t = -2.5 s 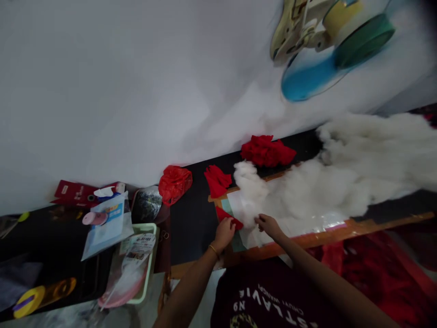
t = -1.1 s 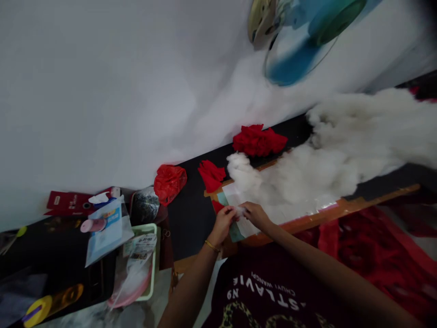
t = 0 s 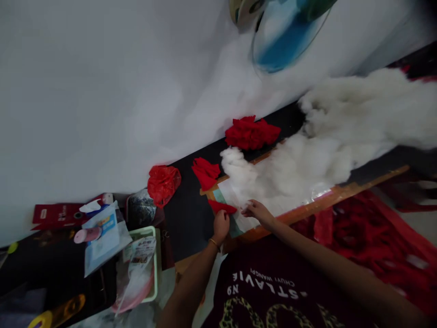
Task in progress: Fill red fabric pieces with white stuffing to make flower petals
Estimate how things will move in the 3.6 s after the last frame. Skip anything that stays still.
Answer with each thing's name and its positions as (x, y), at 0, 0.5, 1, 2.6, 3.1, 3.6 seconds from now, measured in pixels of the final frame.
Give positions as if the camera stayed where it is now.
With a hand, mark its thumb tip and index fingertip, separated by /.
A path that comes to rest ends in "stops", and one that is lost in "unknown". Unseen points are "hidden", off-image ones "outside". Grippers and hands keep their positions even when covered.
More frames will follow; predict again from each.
red fabric cone piece: (223, 208) (231, 210) (236, 214) (243, 210) (231, 205) (229, 210)
left hand: (228, 215)/(230, 214) (230, 205)/(233, 209) (232, 208)/(234, 210) (234, 201)/(237, 201) (260, 213)/(264, 215) (214, 189)/(214, 188)
right hand: (244, 204)/(245, 206) (240, 209)/(238, 208) (242, 214)/(239, 213) (248, 212)/(246, 214) unknown

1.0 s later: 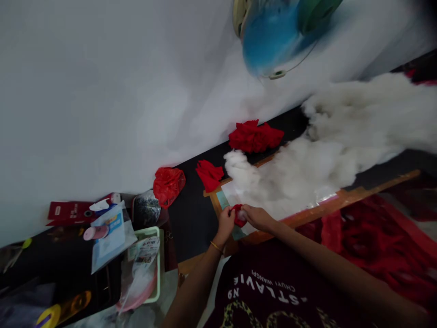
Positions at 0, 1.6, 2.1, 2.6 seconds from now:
red fabric cone piece: (238, 215) (245, 211) (234, 205) (232, 210)
left hand: (234, 209)/(237, 211) (237, 202)/(239, 202) (262, 214)/(266, 216) (217, 189)/(217, 188)

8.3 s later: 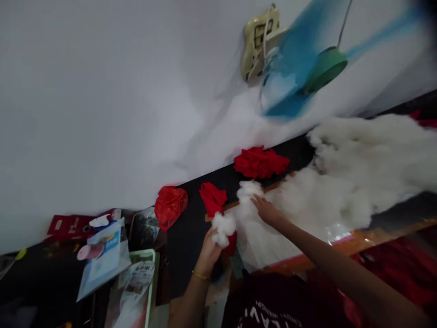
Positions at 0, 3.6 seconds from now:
wad of white stuffing: (223, 228) (240, 234)
right hand: (260, 208)/(251, 201) (241, 230)/(240, 226)

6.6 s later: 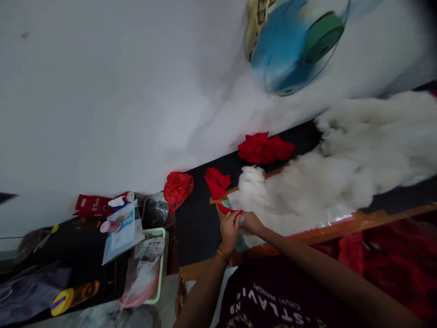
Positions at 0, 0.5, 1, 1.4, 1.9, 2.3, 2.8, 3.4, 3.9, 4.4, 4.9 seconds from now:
red fabric cone piece: (230, 212) (212, 206) (210, 207) (216, 207) (218, 207) (210, 208) (225, 204) (210, 201) stops
wad of white stuffing: (240, 221) (230, 212) (221, 215) (231, 218) (228, 213) (226, 208) (226, 211) (226, 216) stops
left hand: (239, 216)/(242, 211) (206, 203)/(204, 196) (214, 205)/(222, 204) (228, 210)/(228, 206) (232, 206)/(227, 201) (213, 202)/(217, 199) (236, 217)/(230, 203) (218, 202)/(208, 189) (223, 205)/(205, 185) (212, 207)/(204, 192) (210, 200)/(211, 195)
right hand: (239, 220)/(237, 220) (227, 214)/(222, 212) (225, 219)/(217, 215) (228, 218)/(227, 220) (229, 207)/(227, 209) (228, 214)/(228, 194) (238, 214)/(233, 218) (223, 221)/(214, 202) (218, 222)/(207, 209) (225, 220)/(212, 213) (224, 218)/(215, 209)

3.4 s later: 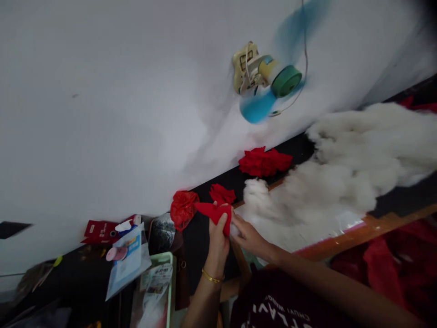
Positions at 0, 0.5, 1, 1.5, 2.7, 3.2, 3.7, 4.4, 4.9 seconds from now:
red fabric cone piece: (218, 215) (220, 215) (221, 216) (219, 217) (227, 215) (223, 219) (231, 224) (230, 220) (236, 225)
left hand: (226, 214)/(215, 203) (230, 215)/(212, 199) (220, 219)/(211, 206) (218, 213)/(219, 209) (235, 218)/(224, 208) (223, 211)/(222, 208) (232, 214)/(226, 208) (231, 210)/(229, 205) (244, 216)/(235, 209)
right hand: (233, 235)/(222, 215) (228, 235)/(216, 222) (234, 233)/(221, 227) (233, 231)/(223, 222) (237, 239)/(232, 236) (242, 238)/(232, 236) unknown

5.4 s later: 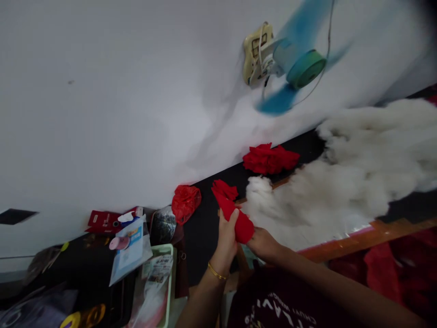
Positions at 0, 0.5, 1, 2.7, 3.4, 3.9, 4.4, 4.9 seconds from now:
red fabric cone piece: (236, 220) (235, 221) (240, 221) hidden (239, 215) (238, 216) (236, 217) (223, 213)
right hand: (244, 239)/(238, 240) (248, 239)/(239, 236) (243, 232)/(231, 219) (250, 225)/(243, 220) (248, 218)/(243, 217) (247, 224)/(239, 221) (245, 221)/(239, 218) (249, 220)/(246, 205)

